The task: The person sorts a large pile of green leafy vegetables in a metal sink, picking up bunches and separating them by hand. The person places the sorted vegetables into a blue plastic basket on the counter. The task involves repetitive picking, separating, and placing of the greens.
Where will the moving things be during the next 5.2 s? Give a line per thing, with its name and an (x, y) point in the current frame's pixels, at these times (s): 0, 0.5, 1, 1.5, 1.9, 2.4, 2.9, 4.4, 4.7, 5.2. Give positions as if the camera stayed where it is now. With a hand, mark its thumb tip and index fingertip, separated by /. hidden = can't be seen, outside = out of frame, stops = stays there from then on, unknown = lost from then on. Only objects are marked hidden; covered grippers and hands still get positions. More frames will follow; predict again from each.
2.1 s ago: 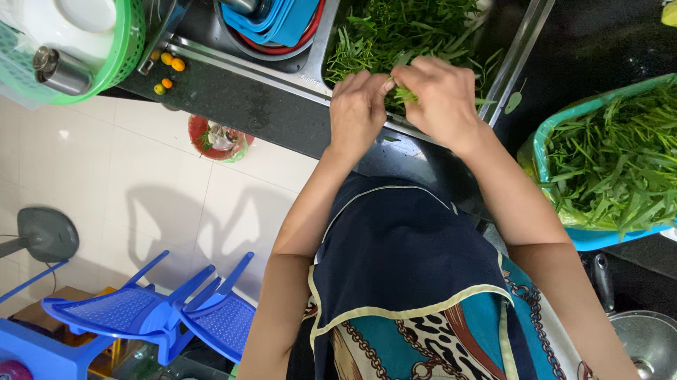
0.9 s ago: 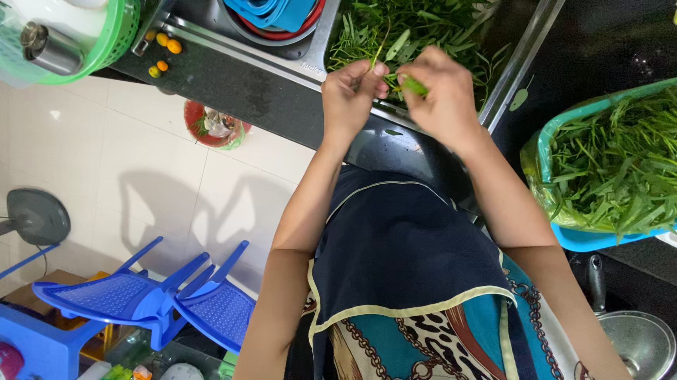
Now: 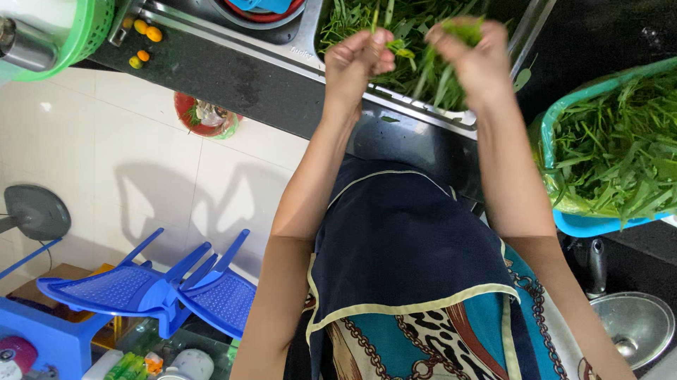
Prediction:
bunch of plucked green leaves: (451, 53) (426, 73) (462, 61) (442, 83) (465, 74) (460, 82) (485, 44) (430, 97) (427, 94) (447, 90)
left hand: (380, 36)/(390, 39) (360, 66)/(357, 42) (380, 76)/(382, 77) (377, 75)/(381, 72) (367, 81)/(376, 67) (408, 75)/(412, 67) (385, 75)/(376, 67) (382, 81)/(385, 84) (393, 78)/(401, 81) (392, 67)/(397, 67)
right hand: (437, 39)/(435, 32) (414, 78)/(415, 63) (443, 55)/(451, 23) (426, 70)/(423, 52) (452, 44)/(451, 44) (453, 50)/(446, 51) (476, 43)/(475, 33) (405, 66)/(413, 70) (407, 66)/(416, 70) (430, 78)/(437, 61)

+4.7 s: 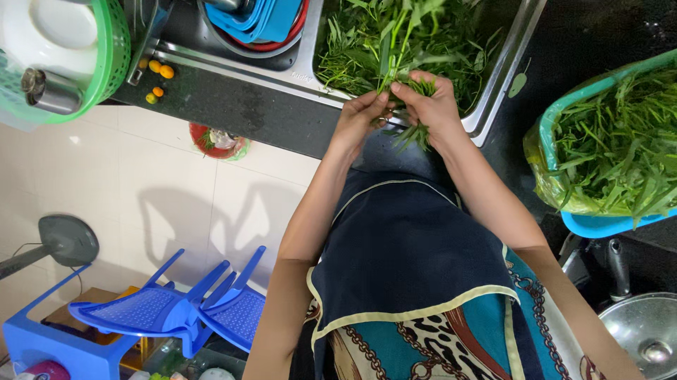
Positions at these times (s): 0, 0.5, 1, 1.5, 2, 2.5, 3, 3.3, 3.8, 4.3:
bunch of plucked green leaves: (416, 110) (430, 107) (434, 96) (415, 107) (453, 88) (450, 94) (422, 119) (438, 123) (449, 99) (432, 83)
long branching water spinach stalk: (396, 51) (391, 50) (396, 58) (408, 61) (430, 72) (371, 53) (383, 60) (386, 49) (393, 46) (402, 78)
left hand: (384, 97)/(392, 98) (382, 87)/(386, 86) (382, 93)/(382, 106) (386, 100)/(390, 102) (389, 103)/(390, 100) (369, 80)/(376, 93) (385, 79)/(395, 88) (379, 80)/(387, 92) (381, 95)/(380, 108) (383, 91)/(387, 104)
right hand: (395, 85)/(403, 88) (413, 96)/(418, 81) (412, 91)/(424, 84) (419, 105)/(402, 88) (432, 69)/(430, 70) (423, 91)/(427, 84) (396, 116)/(404, 114) (420, 93)/(422, 108) (433, 73)/(424, 54) (427, 86)/(415, 69)

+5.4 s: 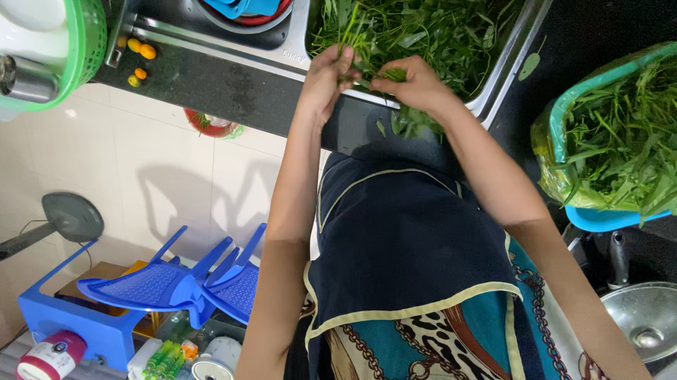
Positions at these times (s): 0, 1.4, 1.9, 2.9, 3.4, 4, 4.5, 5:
bunch of plucked green leaves: (406, 97) (476, 82) (475, 85) (407, 12) (421, 39) (469, 71) (425, 108) (384, 98)
water spinach stalk with long leaves: hidden hidden hidden hidden hidden (394, 53) (397, 46) (383, 72)
left hand: (350, 50)/(355, 57) (370, 76)/(359, 54) (394, 60)/(393, 56) (375, 59)/(372, 65) (349, 60)/(362, 18) (347, 84)/(354, 86) (354, 91)/(357, 78) (362, 98)/(362, 86)
right hand: (373, 86)/(373, 85) (500, 12)/(490, 26) (493, 7)/(488, 36) (402, 13)/outside (405, 37)/(391, 18) (446, 53)/(447, 33) (402, 95)/(399, 84) (373, 93)/(360, 76)

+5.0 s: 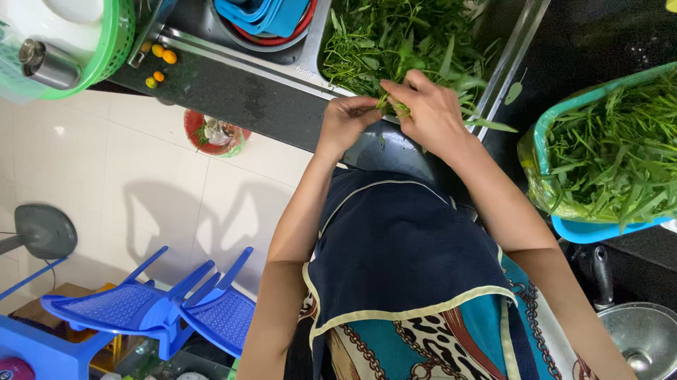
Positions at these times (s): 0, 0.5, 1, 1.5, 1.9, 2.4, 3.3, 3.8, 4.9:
bunch of plucked green leaves: (404, 109) (453, 85) (445, 110) (453, 109) (520, 99) (444, 87) (430, 71) (454, 119) (451, 95)
water spinach stalk with long leaves: (402, 89) (397, 93) (399, 67) (389, 77) (351, 78) (369, 77) hidden hidden hidden
left hand: (380, 112)/(380, 102) (373, 105)/(373, 95) (360, 99)/(361, 86) (366, 92)/(368, 82) (350, 82)/(354, 78) (353, 102)/(359, 87) (360, 116)/(349, 80) (361, 90)/(366, 82) (388, 108)/(375, 91)
right hand: (394, 104)/(384, 89) (442, 57)/(438, 57) (424, 92)/(420, 82) (454, 74)/(452, 70) (524, 44)/(521, 45) (433, 68)/(427, 68) (426, 72)/(420, 55) (434, 119)/(433, 74) (436, 75)/(437, 72)

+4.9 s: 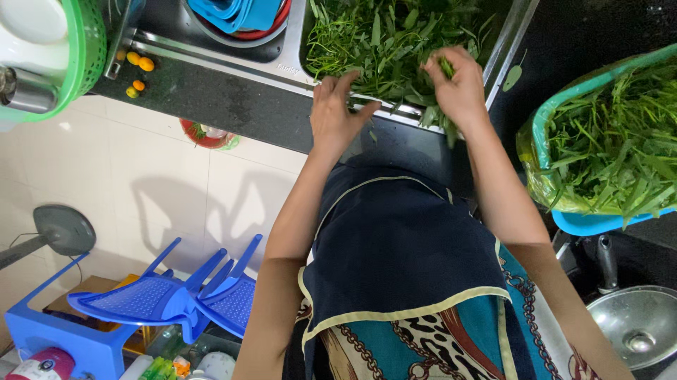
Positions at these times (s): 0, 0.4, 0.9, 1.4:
bunch of plucked green leaves: (444, 84) (424, 87) (444, 82) (433, 111)
small water spinach sprig: hidden (376, 74) (375, 67) (402, 113)
left hand: (375, 104)/(362, 86) (363, 81)/(356, 79) (353, 81)/(354, 73) (389, 112)/(395, 105)
right hand: (427, 63)/(429, 60) (409, 83)/(405, 66) (428, 66)/(425, 55) (414, 100)/(412, 94)

